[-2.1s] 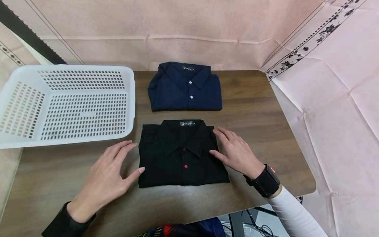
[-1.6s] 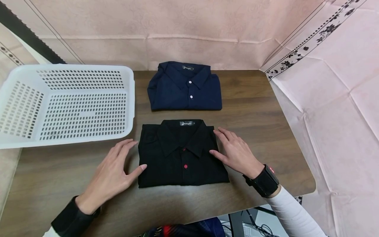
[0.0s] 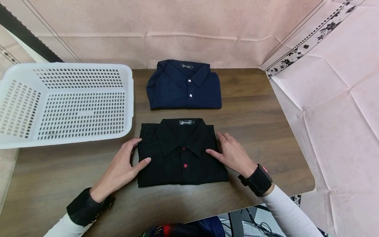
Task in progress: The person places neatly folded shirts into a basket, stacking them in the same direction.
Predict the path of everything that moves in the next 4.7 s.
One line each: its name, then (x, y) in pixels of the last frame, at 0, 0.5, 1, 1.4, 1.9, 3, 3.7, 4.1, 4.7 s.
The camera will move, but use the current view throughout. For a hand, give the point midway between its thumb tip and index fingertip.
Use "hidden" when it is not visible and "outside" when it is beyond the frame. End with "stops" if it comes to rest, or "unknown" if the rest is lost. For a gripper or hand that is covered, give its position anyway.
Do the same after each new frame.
black folded shirt with red buttons: (181, 154) (181, 154) (181, 154) (181, 154) (181, 154) (180, 156) (182, 155) (184, 151) (180, 142)
left hand: (144, 148) (146, 147) (144, 141) (141, 139) (147, 140) (152, 143) (155, 142) (154, 136) (146, 127)
right hand: (211, 142) (210, 140) (209, 139) (207, 139) (202, 142) (196, 144) (200, 144) (204, 139) (204, 129)

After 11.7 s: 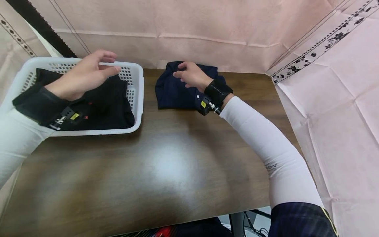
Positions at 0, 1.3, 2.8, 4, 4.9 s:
navy folded shirt with white buttons: (191, 90) (192, 88) (192, 97) (194, 119) (192, 134)
left hand: (115, 60) (173, 74) (181, 101) (172, 115) (167, 123)
right hand: (174, 70) (196, 80) (193, 98) (195, 120) (192, 139)

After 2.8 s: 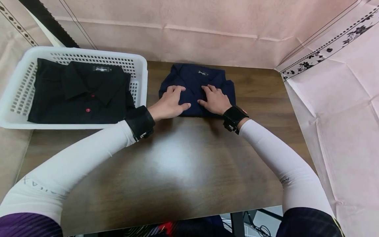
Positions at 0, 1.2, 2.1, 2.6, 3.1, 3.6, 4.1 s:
navy folded shirt with white buttons: (197, 93) (199, 116) (196, 132) stops
left hand: (186, 96) (176, 111) (171, 119) (167, 120) (161, 119) (169, 123) (174, 127)
right hand: (198, 93) (199, 117) (196, 136) (227, 122) (226, 129) (218, 128) (215, 130)

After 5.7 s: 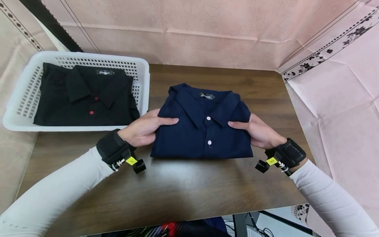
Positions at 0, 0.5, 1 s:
navy folded shirt with white buttons: (203, 124) (196, 119) hidden
left hand: (179, 116) (168, 109) unknown
right hand: (226, 119) (221, 112) unknown

